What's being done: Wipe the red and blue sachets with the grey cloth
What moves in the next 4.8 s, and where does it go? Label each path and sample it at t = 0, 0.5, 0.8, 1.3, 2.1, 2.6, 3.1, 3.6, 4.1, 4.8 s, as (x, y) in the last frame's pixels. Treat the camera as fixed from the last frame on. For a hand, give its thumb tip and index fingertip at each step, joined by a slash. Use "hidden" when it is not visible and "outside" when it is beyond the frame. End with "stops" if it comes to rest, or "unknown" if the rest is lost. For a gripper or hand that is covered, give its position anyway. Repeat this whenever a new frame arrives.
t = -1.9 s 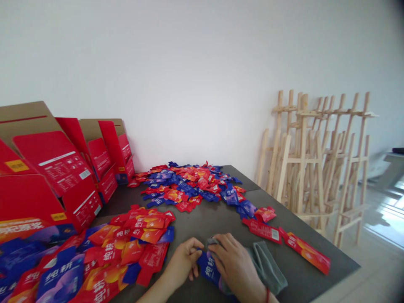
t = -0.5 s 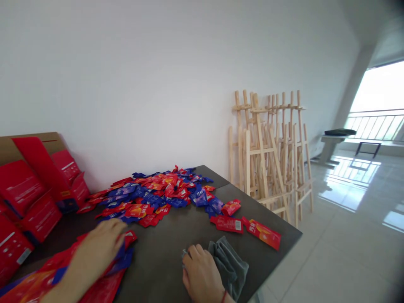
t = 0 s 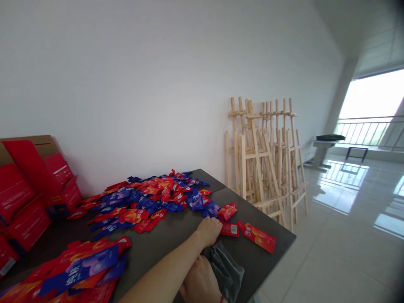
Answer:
red sachet: (227, 229) (192, 235) (178, 254) (179, 255) (173, 265) (179, 260) (180, 254) (179, 256) (181, 252) (109, 258)
left hand: (217, 236)/(221, 230) (183, 226)/(185, 231) (168, 262)/(172, 258) (167, 269)/(174, 258) (166, 271)/(175, 258) (167, 268)/(174, 257) (167, 265)/(174, 256) (166, 263)/(174, 254) (165, 263)/(174, 256) (97, 248)/(105, 250)
right hand: (180, 280)/(174, 263) (183, 277)/(180, 275) (185, 274)/(179, 275) (178, 273)/(169, 269) (180, 256)/(174, 256) (192, 244)/(189, 245) (179, 273)/(173, 273) (191, 257)/(186, 258) (171, 278)/(163, 269) (194, 265)/(188, 261)

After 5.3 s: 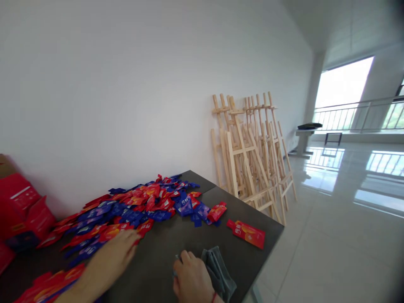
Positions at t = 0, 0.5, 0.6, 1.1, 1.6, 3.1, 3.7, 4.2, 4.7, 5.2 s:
grey cloth: (218, 271) (220, 270) (219, 271) (218, 271) (219, 276) (220, 271) (215, 269) (210, 279) (214, 267) (210, 275)
red sachet: (217, 212) (218, 210) (217, 212) (203, 223) (171, 254) (166, 280) (168, 273) (163, 271) (170, 267) (162, 272)
right hand: (176, 280)/(175, 273) (173, 278)/(168, 261) (174, 278)/(169, 264) (178, 283)/(175, 277) (181, 277)/(176, 279) (183, 261)/(180, 258) (187, 255)/(183, 253) (159, 280)/(151, 278) (188, 245)/(187, 248) (156, 279)/(151, 275)

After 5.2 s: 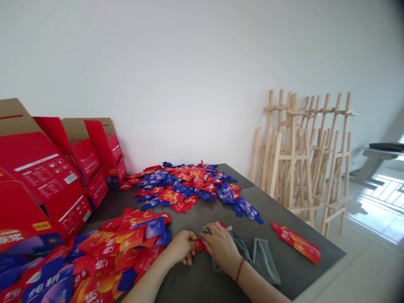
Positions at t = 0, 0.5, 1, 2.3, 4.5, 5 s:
grey cloth: (256, 259) (257, 255) (260, 255) (260, 261) (262, 257) (267, 264)
red sachet: (207, 239) (214, 237) (217, 244) (212, 250) hidden hidden
left hand: (199, 245)/(198, 246) (197, 242)/(198, 244) (194, 248)/(203, 247) (196, 253)/(198, 250) unknown
right hand: (204, 242)/(199, 237) (230, 228)/(227, 229) (230, 239)/(223, 233) (222, 247)/(212, 242) (229, 242)/(225, 239) (226, 239)/(222, 233)

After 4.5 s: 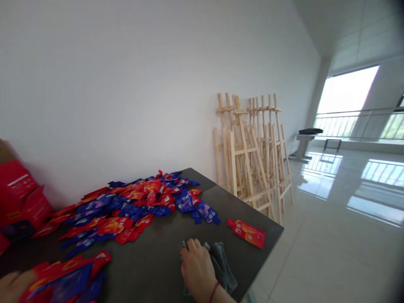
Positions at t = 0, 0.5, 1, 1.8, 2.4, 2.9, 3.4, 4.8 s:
grey cloth: (219, 265) (226, 269) (225, 269) (223, 270) (218, 269) (213, 278) (216, 272) (216, 267)
red sachet: (248, 233) (250, 235) (232, 222) (164, 283) (163, 285) (156, 288) (165, 278) (163, 280)

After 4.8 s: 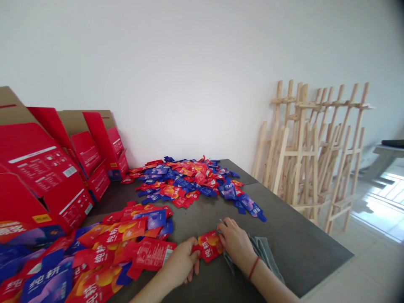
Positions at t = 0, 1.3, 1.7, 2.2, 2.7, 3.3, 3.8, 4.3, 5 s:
grey cloth: (263, 256) (258, 254) (264, 260) (269, 261) (265, 263) (261, 271) (262, 256) (260, 250) (260, 249)
red sachet: (211, 246) (219, 247) (214, 257) (216, 256) (211, 258) (213, 248) (200, 235) (145, 221) (136, 230)
left hand: (201, 251)/(201, 253) (193, 255)/(205, 251) (190, 268)/(204, 260) (194, 257)/(200, 248) (193, 257)/(199, 249) (195, 250)/(198, 245) (182, 233)/(187, 233) (121, 221)/(129, 224) (171, 213)/(167, 212)
right hand: (223, 233)/(219, 233) (237, 232)/(232, 230) (225, 253)/(219, 253) (229, 242)/(223, 240) (218, 249)/(211, 247) (213, 269)/(203, 263) (234, 251)/(225, 248) stops

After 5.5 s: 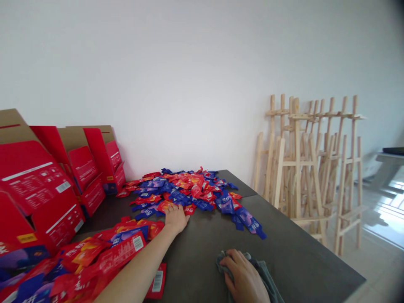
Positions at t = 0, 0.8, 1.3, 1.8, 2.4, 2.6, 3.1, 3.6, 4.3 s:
grey cloth: (260, 274) (268, 290) (264, 290) (261, 288) (262, 294) (264, 289) (266, 287) (262, 282) (262, 284)
red sachet: (184, 210) (204, 254) (205, 267) (205, 271) (211, 260) (210, 263) stops
left hand: (188, 216)/(179, 206) (196, 272)/(190, 258) (201, 275)/(196, 272) (197, 285)/(200, 273) (199, 281)/(199, 270) stops
right hand: (229, 272)/(220, 267) (228, 269)/(220, 263) (218, 274)/(209, 266) (219, 263)/(211, 258) (215, 286)/(204, 282) (223, 281)/(213, 278) (219, 270)/(210, 263) (225, 256)/(215, 251) (225, 264)/(213, 255)

